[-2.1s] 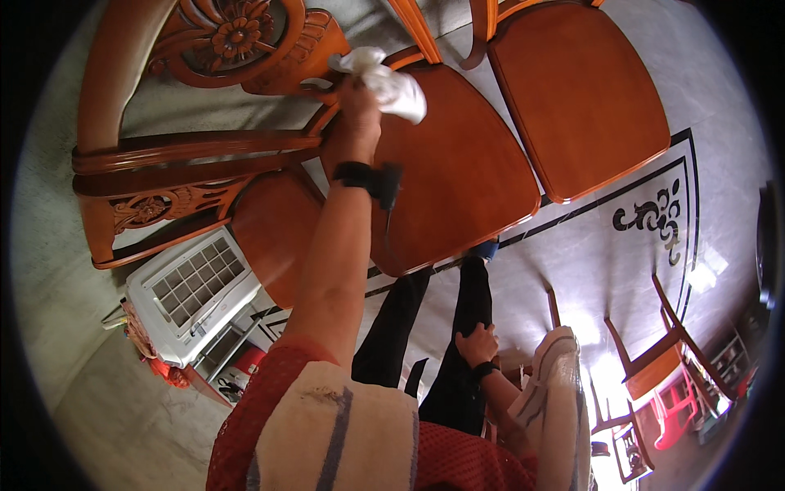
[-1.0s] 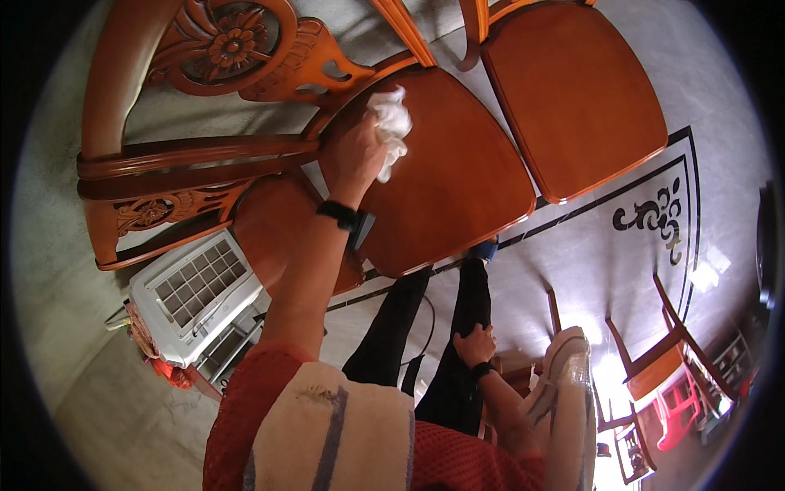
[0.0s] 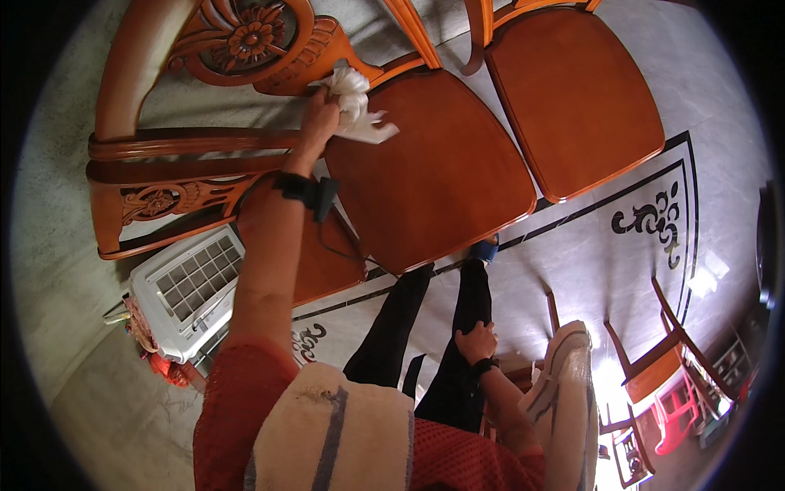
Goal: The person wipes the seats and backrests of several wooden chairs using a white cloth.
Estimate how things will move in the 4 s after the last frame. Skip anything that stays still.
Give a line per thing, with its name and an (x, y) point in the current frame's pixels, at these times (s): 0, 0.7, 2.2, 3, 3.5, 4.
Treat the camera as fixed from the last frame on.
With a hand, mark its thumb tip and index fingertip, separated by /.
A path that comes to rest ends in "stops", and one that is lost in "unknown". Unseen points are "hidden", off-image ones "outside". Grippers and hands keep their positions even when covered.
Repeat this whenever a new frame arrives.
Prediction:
white cloth: (352, 101) (371, 85) (363, 25) (354, 2) (357, 164) (372, 176)
left hand: (338, 95)/(336, 87) (339, 70)/(353, 62) (332, 11)/(338, 10) outside (365, 167)/(343, 128) (398, 214)/(403, 198)
right hand: (461, 334)/(480, 330) (460, 331)/(478, 328) (471, 319)/(489, 313) (480, 313)/(487, 301) (514, 299)/(521, 288) (484, 260)/(502, 226)

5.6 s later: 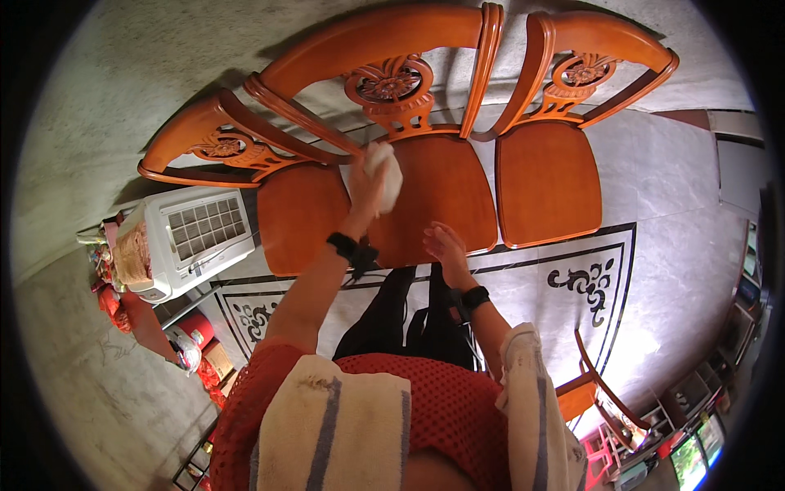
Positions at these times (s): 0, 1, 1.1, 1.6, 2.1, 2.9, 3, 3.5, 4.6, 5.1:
white cloth: (379, 176) (373, 124) (373, 122) (344, 141) (372, 108) (377, 115) (381, 112) (381, 121) (463, 47) (323, 79)
left hand: (387, 164)/(378, 153) (365, 123)/(369, 100) (365, 121)/(370, 99) (373, 122)/(372, 101) (371, 123)/(369, 100) (370, 105)/(362, 85) (381, 107)/(362, 81) (373, 111)/(361, 85) (448, 58)/(458, 24) (301, 81)/(299, 51)
right hand: (435, 226)/(427, 221) (464, 248)/(461, 248) (464, 250)/(462, 250) (469, 261)/(466, 261) (466, 263)/(464, 262) (466, 263)/(464, 263) (465, 263)/(463, 263) (460, 266)/(458, 264) stops

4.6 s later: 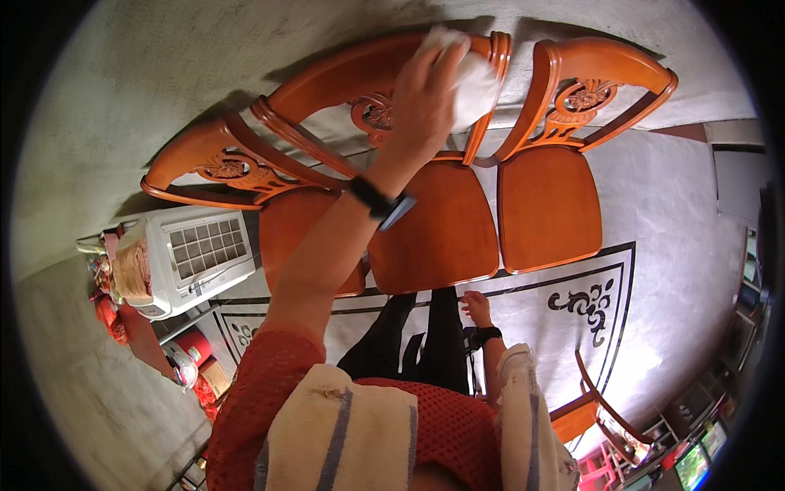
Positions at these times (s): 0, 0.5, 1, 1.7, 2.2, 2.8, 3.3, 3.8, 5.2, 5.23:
white cloth: (467, 76) (326, 106) (412, 53) (354, 177) (460, 290) (510, 265) (582, 114) (537, 52) (557, 134) (555, 138)
left hand: (452, 88)/(463, 53) (305, 108)/(303, 77) (420, 89)/(432, 63) (337, 183)/(356, 169) (449, 278)/(455, 256) (509, 269)/(513, 247) (566, 134)/(587, 101) (540, 68)/(563, 41) (551, 149)/(565, 136) (549, 148)/(561, 135)
right hand: (464, 294)/(463, 292) (460, 293)/(459, 289) (469, 306)/(467, 303) (464, 311)/(463, 307) (479, 288)/(460, 278) (544, 307)/(531, 298) (537, 328)/(536, 327) (549, 319)/(549, 317) (550, 322)/(550, 326) (548, 325)/(548, 329)

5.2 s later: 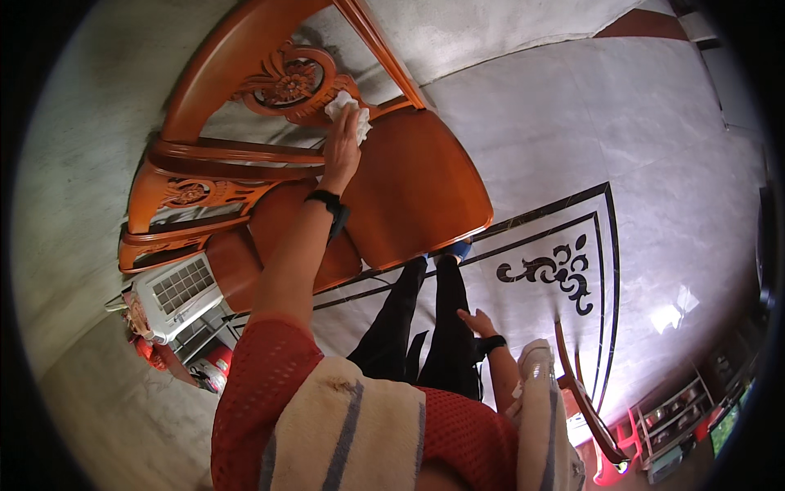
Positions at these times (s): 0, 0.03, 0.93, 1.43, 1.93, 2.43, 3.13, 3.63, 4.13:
white cloth: (348, 114) (354, 117) (372, 122) (355, 129) (357, 128) (351, 137) (348, 82) (293, 118) (342, 133)
left hand: (350, 133)/(358, 110) (352, 131)/(360, 110) (372, 126)/(372, 113) (354, 136)/(354, 122) (351, 135)/(354, 123) (346, 145)/(351, 127) (348, 95)/(343, 74) (296, 138)/(299, 111) (334, 135)/(336, 119)
right hand: (458, 312)/(473, 312) (455, 315)/(470, 316) (445, 334)/(470, 330) stops

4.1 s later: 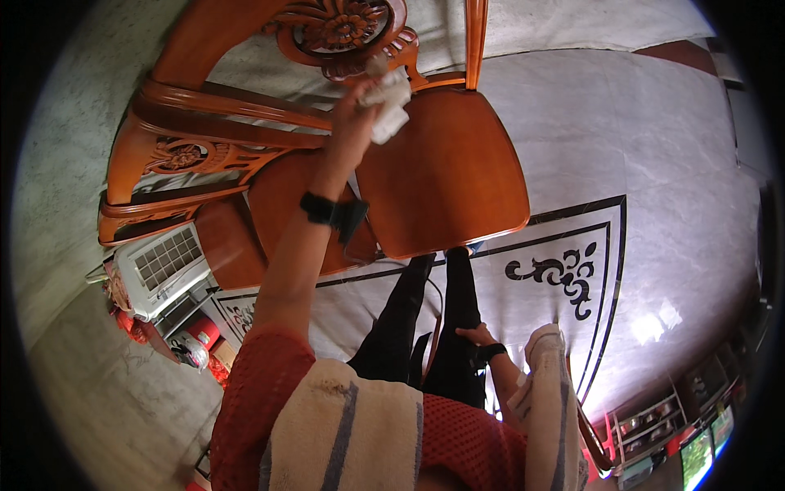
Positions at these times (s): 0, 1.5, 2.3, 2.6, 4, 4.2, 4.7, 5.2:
white cloth: (388, 102) (364, 114) (416, 93) (405, 105) (440, 100) (492, 139) (374, 142) (488, 123)
left hand: (377, 103)/(381, 84) (376, 119)/(372, 101) (412, 97)/(416, 80) (396, 108)/(396, 92) (433, 100)/(426, 90) (497, 144)/(498, 127) (382, 148)/(371, 130) (502, 145)/(505, 135)

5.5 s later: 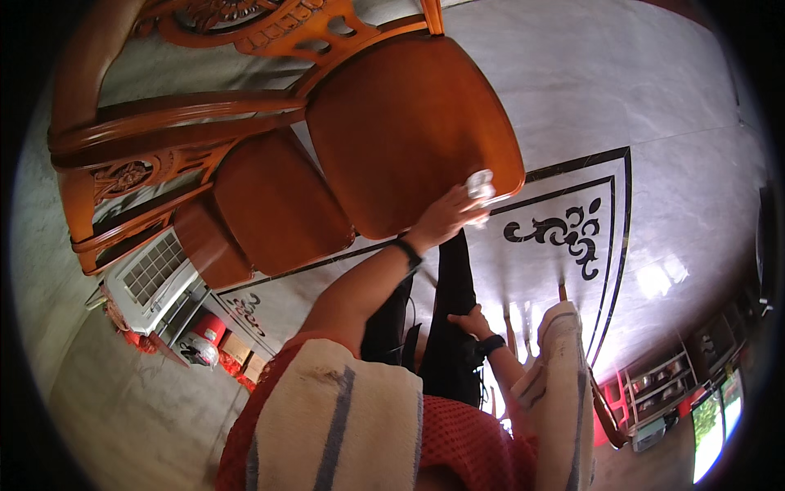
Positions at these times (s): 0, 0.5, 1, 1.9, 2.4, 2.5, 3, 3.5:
white cloth: (478, 191) (313, 129) (457, 307) (651, 309) (639, 319) (642, 322) (667, 256) (701, 253)
left hand: (466, 219)/(485, 212) (332, 134)/(323, 114) (465, 303)/(473, 295) (654, 311)/(653, 308) (647, 318)/(642, 320) (647, 326)/(643, 321) (681, 265)/(675, 254) (708, 257)/(702, 256)
right hand: (449, 318)/(476, 309) (447, 312)/(476, 302) (462, 311)/(482, 296) (520, 371)/(520, 364) (521, 394)/(518, 387) (520, 393)/(518, 387) (518, 389)/(515, 383) (597, 388)/(590, 378)

